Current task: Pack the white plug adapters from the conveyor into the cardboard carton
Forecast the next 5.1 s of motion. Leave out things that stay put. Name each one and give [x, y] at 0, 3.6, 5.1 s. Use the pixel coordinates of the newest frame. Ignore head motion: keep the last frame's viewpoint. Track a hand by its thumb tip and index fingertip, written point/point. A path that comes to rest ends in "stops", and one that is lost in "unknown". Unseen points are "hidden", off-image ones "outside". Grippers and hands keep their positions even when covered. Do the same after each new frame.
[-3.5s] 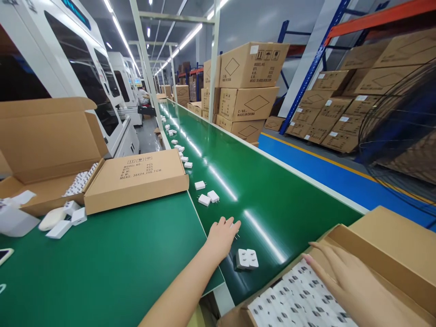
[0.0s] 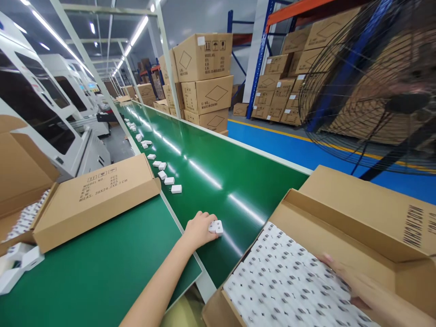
stack of white adapters: hidden [200, 231] [191, 219]
left hand: [217, 234]/[217, 223] [169, 208]/[177, 211] [163, 207]/[172, 209]

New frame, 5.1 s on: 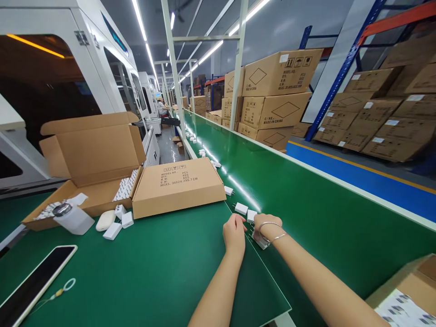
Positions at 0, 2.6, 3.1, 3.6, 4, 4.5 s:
stack of white adapters: [261, 239] outside hidden hidden hidden hidden
white plug adapter: hidden [294, 257] [289, 267] [280, 248] [295, 242] [289, 261]
white plug adapter: hidden [267, 224] [267, 224] [286, 226] [277, 237] [287, 253]
left hand: [236, 215]/[246, 221] [289, 261]/[293, 254] [275, 265]/[286, 259] [281, 233]/[271, 212] [265, 240]/[268, 231] [293, 250]/[274, 215]
right hand: [249, 221]/[252, 216] outside outside/[405, 282] [269, 241]/[268, 233] [288, 242]/[289, 240] [288, 269]/[275, 237]

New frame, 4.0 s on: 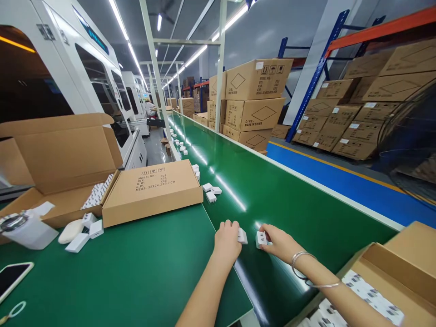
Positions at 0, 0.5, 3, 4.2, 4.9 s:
white plug adapter: [262, 239] [256, 258] hidden hidden hidden
white plug adapter: [242, 236] [246, 252] hidden hidden hidden
left hand: [235, 239]/[238, 230] [256, 248]/[243, 214] [226, 230]/[231, 228] [220, 216]/[215, 206] [217, 225]/[223, 216]
right hand: [256, 239]/[257, 237] [254, 266]/[245, 236] [391, 297]/[393, 299] [230, 233]/[228, 233] [239, 214]/[240, 213]

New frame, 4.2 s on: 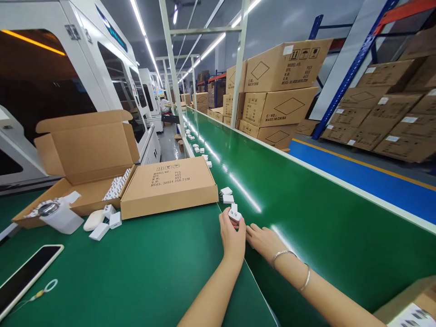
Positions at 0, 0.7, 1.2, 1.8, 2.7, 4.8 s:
bunch of white adapters: hidden [270, 260] [270, 260] [281, 289] hidden hidden
left hand: [238, 219]/[232, 207] [234, 228]/[241, 219] [234, 225]/[243, 221] [256, 260]/[260, 265] [259, 253]/[269, 261] [258, 252]/[263, 243]
right hand: [248, 238]/[246, 237] [259, 218]/[260, 217] [270, 222]/[271, 222] [274, 291]/[268, 261] [388, 303]/[325, 280] unknown

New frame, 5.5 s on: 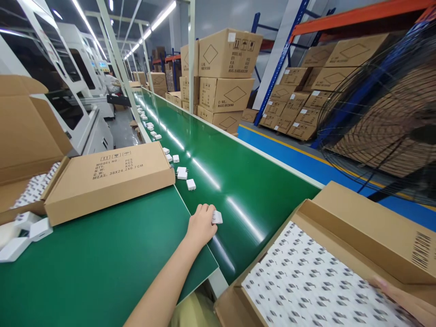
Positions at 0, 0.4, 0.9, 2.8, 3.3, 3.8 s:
open cardboard carton of adapters: [320, 272] [320, 272] [320, 272] hidden hidden [309, 252]
white plug adapter: [217, 217] [218, 223] [215, 227] hidden hidden hidden
stack of white adapters: hidden hidden [215, 220] [215, 220] [215, 220] [223, 232]
left hand: [209, 221]/[214, 214] [211, 224]/[218, 213] [200, 212]/[209, 205] unknown

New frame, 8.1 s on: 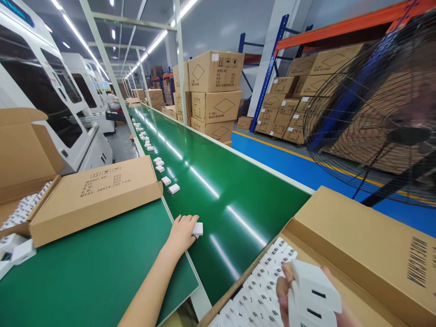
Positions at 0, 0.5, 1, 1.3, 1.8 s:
white plug adapter: [198, 229] [203, 233] [208, 245] [205, 237] [203, 248]
left hand: [191, 233]/[199, 218] [198, 239]/[201, 228] [197, 249]/[203, 238] [192, 239]/[199, 231] [189, 242]/[200, 226]

